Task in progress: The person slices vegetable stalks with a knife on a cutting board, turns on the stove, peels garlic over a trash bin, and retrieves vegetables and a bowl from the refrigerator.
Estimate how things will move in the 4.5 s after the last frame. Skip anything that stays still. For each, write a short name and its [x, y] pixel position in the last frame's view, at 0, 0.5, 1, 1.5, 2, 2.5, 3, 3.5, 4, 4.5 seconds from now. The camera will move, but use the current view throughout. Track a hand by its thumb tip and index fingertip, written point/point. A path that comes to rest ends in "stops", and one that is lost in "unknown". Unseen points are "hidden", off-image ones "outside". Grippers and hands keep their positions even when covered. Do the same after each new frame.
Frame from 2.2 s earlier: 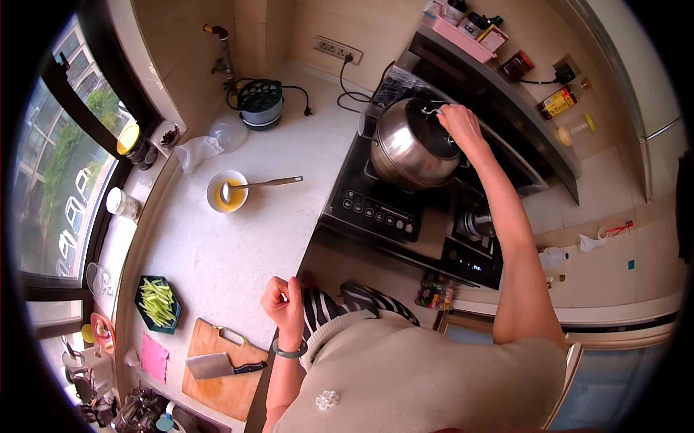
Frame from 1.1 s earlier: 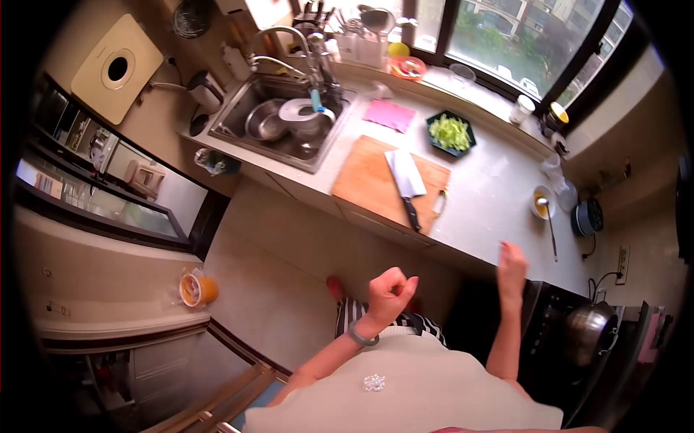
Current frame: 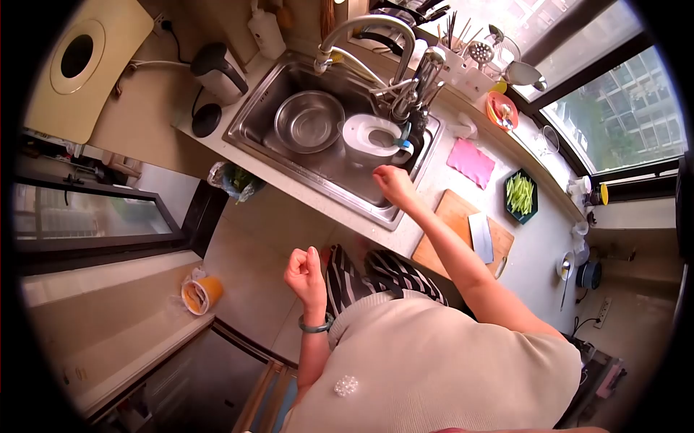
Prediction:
white water filter pitcher with blue flap: [372, 140] [372, 140] [373, 139] [372, 149] [393, 159] [488, 165] [497, 150] [503, 144] stops
left hand: [310, 248]/[307, 269] [321, 145]/[326, 132] [334, 141]/[348, 125] [345, 134]/[349, 120] [352, 134]/[360, 122] [448, 145]/[461, 134] [468, 131]/[475, 124] [465, 129]/[467, 113] [426, 163]/[429, 153] [473, 131]/[476, 126]
right hand: [376, 176]/[376, 174] [412, 156]/[420, 135] [410, 149]/[409, 147] [404, 160]/[407, 157] [436, 170]/[446, 171] [532, 190]/[533, 188] [534, 168]/[535, 165] [537, 166]/[541, 140] [526, 202]/[527, 198] [517, 212]/[515, 210]

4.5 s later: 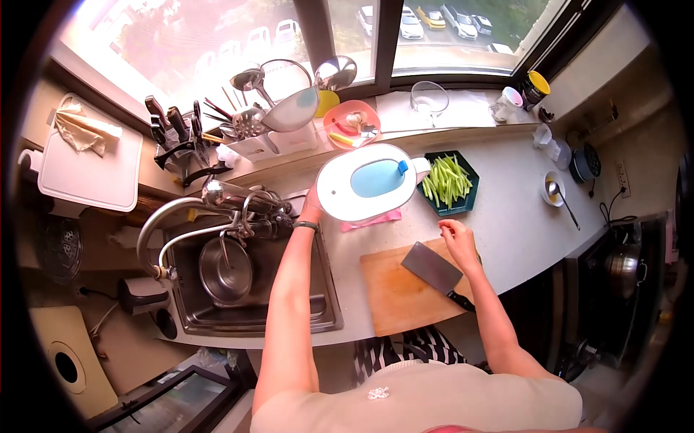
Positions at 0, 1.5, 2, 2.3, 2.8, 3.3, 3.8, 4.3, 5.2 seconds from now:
crumpled white tissue: hidden [360, 156] [370, 190] [297, 240] [291, 287] [323, 299] [357, 304] stops
clear glass cup with handle: [428, 100] [428, 100] [428, 100] [436, 108] [447, 239] [321, 297] [240, 322] [241, 292] [296, 338]
left hand: [333, 187]/[332, 177] [371, 184]/[375, 160] [385, 216]/[390, 194] [294, 263]/[286, 242] [286, 293]/[277, 284] [315, 311]/[310, 300] [227, 331]/[246, 307] [238, 360]/[240, 349] [230, 350]/[231, 335]
right hand: [445, 227]/[442, 224] [471, 181]/[464, 180] [433, 114]/[425, 125] [450, 126]/[445, 137] [473, 253]/[471, 266] [353, 314]/[357, 321] [261, 331]/[270, 343] [236, 293]/[245, 287] [314, 331]/[329, 336]

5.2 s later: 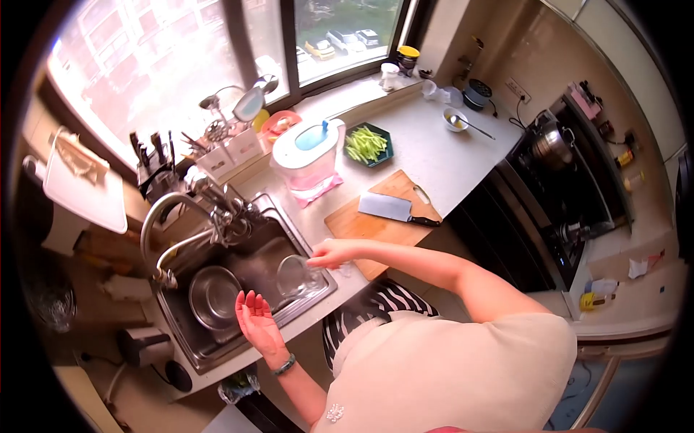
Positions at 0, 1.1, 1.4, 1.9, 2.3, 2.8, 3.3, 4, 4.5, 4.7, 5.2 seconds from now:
clear glass cup with handle: [297, 276] [437, 143] stops
small glass dish of dark spices: [425, 74] [425, 74] [425, 74] [425, 74] [423, 70] [426, 98] [422, 103] stops
clear jar with white lid: [389, 76] [389, 76] [389, 76] [389, 76] [389, 76] [389, 76] [386, 77] [433, 37] [428, 40] stops
left hand: [242, 306]/[240, 293] [366, 201]/[362, 196] [400, 153]/[397, 148] [427, 64]/[413, 61] [407, 49]/[399, 56] [422, 51]/[417, 55] [396, 75]/[389, 61] [448, 39]/[439, 24] [353, 151]/[332, 156] [274, 186]/[265, 202] [267, 192]/[265, 195]
right hand: [309, 263]/[324, 269] [443, 155]/[439, 163] [441, 157]/[436, 163] [445, 79]/[450, 64] [428, 74]/[426, 64] [432, 101]/[428, 91] [428, 108]/[425, 97] [431, 101]/[428, 90] [381, 105]/[378, 105] [347, 113]/[340, 120] [369, 100]/[373, 92]

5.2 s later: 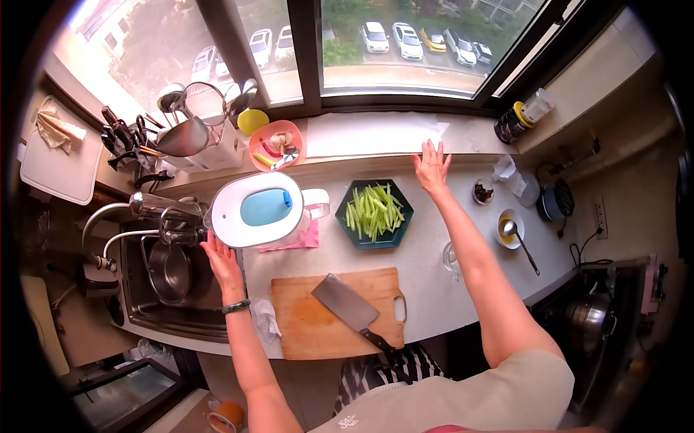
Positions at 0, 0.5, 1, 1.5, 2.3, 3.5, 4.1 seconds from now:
white water filter pitcher with blue flap: [265, 212] [264, 212] [283, 191] [354, 107] [350, 97] stops
clear glass cup with handle: [452, 258] [452, 258] [452, 258] [452, 258] [452, 258] [423, 123] [425, 123]
left hand: [198, 243]/[211, 232] [200, 231]/[218, 211] [204, 214]/[228, 192] [269, 104]/[302, 97] [296, 145]/[299, 132] [325, 346]/[324, 330] [422, 318]/[424, 305]
right hand: [412, 155]/[426, 142] [328, 180]/[318, 197] [364, 142]/[350, 167] [429, 76]/[416, 89] [444, 207]/[469, 178] [412, 144]/[430, 118] [508, 365]/[508, 363]

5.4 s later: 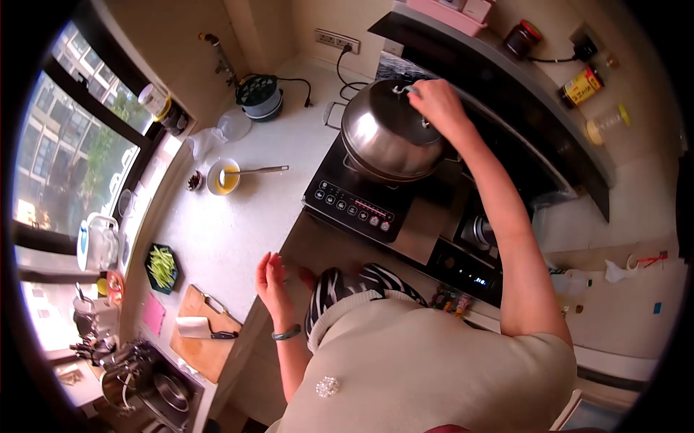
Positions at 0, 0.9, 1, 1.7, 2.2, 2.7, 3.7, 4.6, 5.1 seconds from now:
left hand: [269, 264]/[268, 254] [251, 280]/[251, 270] [251, 282]/[252, 272] [251, 313]/[250, 305] [195, 361]/[191, 362] [190, 344]/[189, 345] [176, 421]/[170, 420] outside unknown
right hand: [411, 94]/[419, 94] [404, 97]/[411, 93] [404, 98]/[412, 94] [370, 115]/[372, 106] [243, 298]/[245, 294] [237, 335]/[240, 332] [208, 401]/[209, 399] outside outside

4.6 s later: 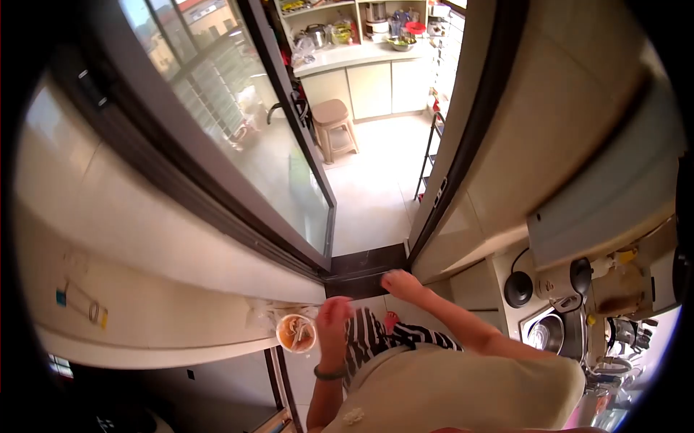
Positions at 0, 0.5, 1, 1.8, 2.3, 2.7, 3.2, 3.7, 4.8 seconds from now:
pale scallion stalk: hidden hidden hidden [456, 130] [456, 130] [455, 130] [457, 121] [449, 95] [397, 126]
left hand: [339, 303]/[346, 302] [343, 110]/[349, 113] [373, 59]/[377, 60] [412, 71]/[413, 73] [420, 92]/[420, 92] [421, 92]/[422, 91] [422, 87]/[423, 89] [437, 75]/[438, 76] [399, 98]/[398, 99]
right hand: [384, 285]/[389, 286] [383, 186]/[385, 188] [391, 106]/[392, 111] [453, 109]/[453, 111] [459, 125]/[460, 124] [460, 127]/[460, 128] [456, 114]/[456, 116] [453, 85]/[451, 86] [396, 117]/[396, 116]

